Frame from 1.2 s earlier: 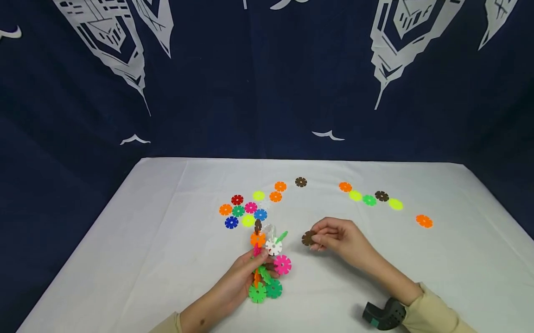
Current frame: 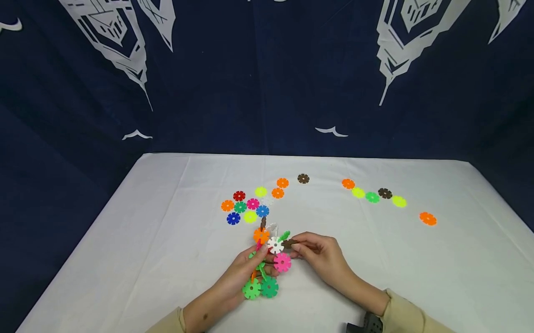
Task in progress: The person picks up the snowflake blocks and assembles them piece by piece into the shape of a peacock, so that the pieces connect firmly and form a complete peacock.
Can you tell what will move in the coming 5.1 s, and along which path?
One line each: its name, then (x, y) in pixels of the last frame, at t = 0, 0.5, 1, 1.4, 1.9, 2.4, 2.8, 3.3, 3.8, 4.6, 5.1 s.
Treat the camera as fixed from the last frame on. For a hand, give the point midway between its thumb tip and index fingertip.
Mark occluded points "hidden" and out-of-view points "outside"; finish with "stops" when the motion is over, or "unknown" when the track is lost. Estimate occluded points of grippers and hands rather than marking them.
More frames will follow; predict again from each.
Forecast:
multicolored snowflake block assembly: (267, 260) (266, 260) (267, 261) (274, 259) (280, 262) (274, 251) (273, 249) (271, 246) (274, 249) (277, 254) (277, 253)
light green snowflake block: (285, 236) (286, 238) (281, 235) (285, 228) (286, 230) (272, 221) (269, 219) (267, 216) (274, 219) (282, 224) (281, 222)
brown snowflake block: (289, 243) (287, 246) (286, 242) (292, 235) (294, 237) (281, 227) (279, 224) (277, 221) (282, 223) (290, 230) (289, 228)
orange snowflake block: (283, 182) (283, 182) (283, 182) (283, 182) (283, 182) (283, 182) (283, 182) (283, 182) (298, 200) (306, 236) (306, 236)
brown snowflake block: (303, 179) (303, 179) (303, 179) (303, 179) (303, 179) (303, 179) (303, 178) (300, 183) (296, 189) stops
joined teal and green snowflake blocks: (270, 287) (269, 286) (272, 287) (287, 281) (299, 283) (297, 266) (296, 263) (295, 259) (297, 264) (296, 275) (294, 274)
left hand: (279, 249) (278, 249) (280, 251) (284, 253) (280, 272) (278, 262) stops
right hand: (296, 247) (292, 250) (290, 247) (294, 241) (298, 240) (339, 187) (310, 174) (289, 181) (304, 202) (312, 239) (312, 237)

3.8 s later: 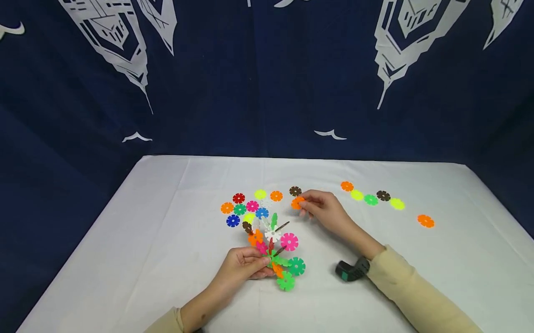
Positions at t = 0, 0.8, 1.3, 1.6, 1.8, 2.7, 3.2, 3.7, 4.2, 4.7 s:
multicolored snowflake block assembly: (274, 252) (277, 256) (277, 255) (275, 255) (276, 255) (273, 253) (267, 246) (267, 244) stops
light green snowflake block: (274, 221) (282, 226) (281, 224) (279, 224) (280, 223) (275, 222) (266, 215) (265, 214) (263, 213) (261, 212)
brown snowflake block: (282, 226) (289, 232) (288, 231) (287, 229) (287, 230) (283, 227) (274, 218) (274, 218) (271, 215) (270, 214)
orange snowflake block: (298, 203) (306, 238) (306, 238) (306, 238) (307, 237) (299, 240) (292, 228) (292, 227) (288, 224) (287, 222)
brown snowflake block: (295, 191) (295, 191) (295, 191) (295, 191) (295, 191) (295, 191) (294, 192) (299, 196) (297, 204) (304, 211)
joined teal and green snowflake blocks: (296, 266) (295, 277) (294, 276) (293, 274) (293, 275) (291, 272) (288, 260) (288, 259) (287, 256) (286, 254)
left hand: (276, 262) (278, 264) (277, 264) (277, 263) (277, 263) (275, 261) (269, 254) stops
right hand: (304, 205) (311, 241) (311, 239) (309, 242) (309, 242) (301, 246) (301, 187) (307, 196) (302, 203) (312, 211)

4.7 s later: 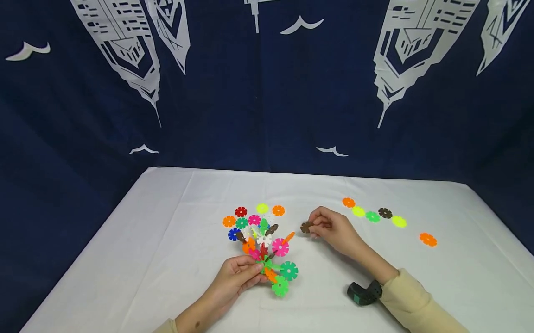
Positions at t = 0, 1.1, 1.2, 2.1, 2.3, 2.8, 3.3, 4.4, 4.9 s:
multicolored snowflake block assembly: (266, 256) (268, 263) (268, 263) (269, 261) (271, 262) (271, 263) (267, 268) (260, 262) (262, 261)
light green snowflake block: (263, 226) (268, 232) (268, 233) (270, 229) (271, 229) (270, 231) (265, 238) (254, 236) (260, 235)
brown snowflake block: (272, 228) (276, 236) (276, 236) (278, 234) (279, 234) (278, 234) (273, 241) (263, 237) (269, 237)
brown snowflake block: (306, 227) (296, 251) (296, 251) (299, 245) (301, 246) (300, 247) (295, 256) stops
joined teal and green snowflake blocks: (288, 270) (290, 278) (290, 278) (292, 278) (292, 280) (292, 280) (286, 286) (285, 274) (283, 279)
left hand: (268, 267) (271, 273) (271, 273) (273, 271) (274, 271) (274, 272) (269, 278) (278, 253) (275, 254)
right hand: (314, 226) (301, 254) (300, 254) (305, 250) (306, 249) (304, 250) (295, 262) (292, 258) (297, 257)

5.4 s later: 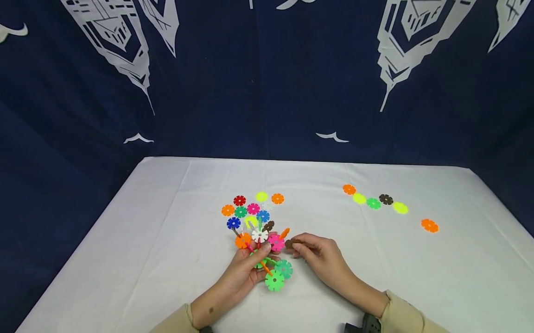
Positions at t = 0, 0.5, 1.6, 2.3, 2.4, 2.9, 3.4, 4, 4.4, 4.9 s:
brown snowflake block: (269, 226) (271, 228) (271, 228) (270, 227) (269, 227) (273, 232) stops
orange snowflake block: (285, 233) (287, 236) (285, 236) (287, 236) (288, 237) (289, 245) (288, 248) (288, 252) (288, 255) (287, 256)
brown snowflake block: (292, 243) (292, 245) (289, 243) (290, 246) (290, 247) (291, 257) (289, 259) (288, 264) (286, 267) (285, 269)
orange snowflake block: (278, 199) (278, 199) (278, 199) (279, 196) (283, 197) (291, 232) (286, 239) (283, 243) stops
joined teal and green snowflake blocks: (284, 269) (285, 273) (285, 271) (283, 270) (283, 271) (280, 279) (276, 282) (273, 275) stops
right hand: (296, 247) (295, 250) (290, 249) (281, 199) (283, 201) (296, 231) (293, 236) (290, 241) (291, 244) (290, 247)

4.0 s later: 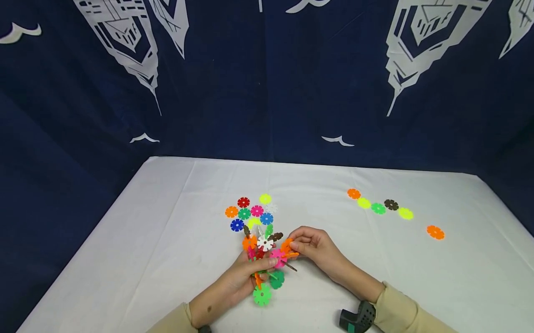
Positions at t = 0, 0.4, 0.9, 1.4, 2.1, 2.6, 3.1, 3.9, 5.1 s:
multicolored snowflake block assembly: (264, 260) (263, 260) (263, 261) (263, 260) (266, 248) (244, 224) (265, 243) (269, 247) (259, 234)
light green snowflake block: (269, 230) (270, 230) (269, 231) (269, 230) (262, 221) (227, 207) (256, 220) (262, 224) hidden
brown snowflake block: (276, 237) (277, 238) (277, 239) (276, 237) (272, 222) (237, 203) (266, 218) (271, 223) (256, 210)
orange snowflake block: (292, 255) (292, 258) (291, 260) (291, 257) (293, 231) (258, 200) (289, 223) (293, 228) (277, 209)
brown snowflake block: (291, 267) (289, 271) (288, 272) (288, 268) (296, 240) (265, 206) (295, 233) (298, 238) (284, 218)
orange snowflake block: (287, 246) (286, 249) (286, 249) (285, 248) (284, 226) (249, 200) (281, 219) (286, 225) (269, 209)
joined teal and green snowflake blocks: (276, 278) (278, 279) (278, 280) (278, 280) (277, 278) (276, 276) (305, 251) (297, 255) (287, 239)
left hand: (280, 249) (280, 250) (280, 251) (281, 250) (278, 251) (257, 229) (274, 249) (280, 255) (269, 241)
right hand: (294, 245) (294, 247) (294, 250) (292, 247) (299, 230) (275, 280) (301, 256) (295, 259) (301, 238)

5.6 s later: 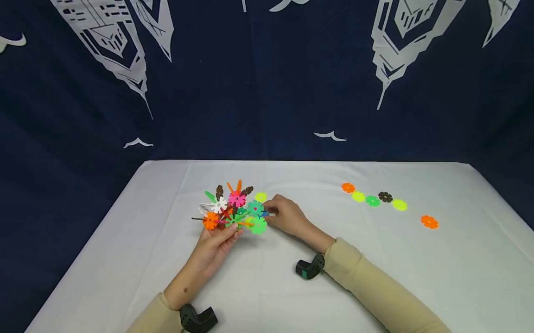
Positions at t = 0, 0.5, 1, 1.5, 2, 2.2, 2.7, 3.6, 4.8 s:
multicolored snowflake block assembly: (230, 211) (244, 221) (255, 230) (253, 236) (253, 236) (253, 237) (254, 238) (211, 203) (234, 216)
light green snowflake block: (210, 197) (226, 203) hidden hidden hidden hidden hidden (191, 187) (216, 199)
brown snowflake block: (219, 191) (235, 199) (248, 208) (251, 214) (251, 215) (250, 215) (251, 216) (200, 184) (225, 196)
orange snowflake block: (239, 186) (257, 197) (270, 207) (270, 216) (271, 217) (271, 217) (272, 218) (221, 180) (246, 195)
brown snowflake block: (247, 191) (265, 204) (277, 215) (276, 224) (276, 225) (276, 225) (277, 226) (229, 186) (253, 201)
orange snowflake block: (230, 188) (248, 197) (261, 206) (262, 214) (262, 215) (263, 215) (264, 216) (213, 181) (237, 194)
joined teal and green snowflake blocks: (255, 209) (268, 221) (278, 233) (273, 241) (273, 242) (273, 242) (274, 244) (231, 202) (253, 218)
light blue snowflake block: (266, 214) (278, 226) (295, 225) (288, 237) (288, 236) (288, 236) (287, 241) (241, 197) (265, 212)
yellow snowflake block: (250, 222) (250, 222) (250, 222) (250, 222) (250, 222) (250, 222) (250, 222) (250, 222) (269, 232)
left hand: (240, 221) (254, 229) (262, 237) (263, 237) (265, 238) (264, 237) (264, 238) (220, 206) (243, 220)
right hand: (269, 214) (281, 222) (302, 229) (292, 242) (292, 240) (293, 240) (291, 244) (266, 224) (278, 232)

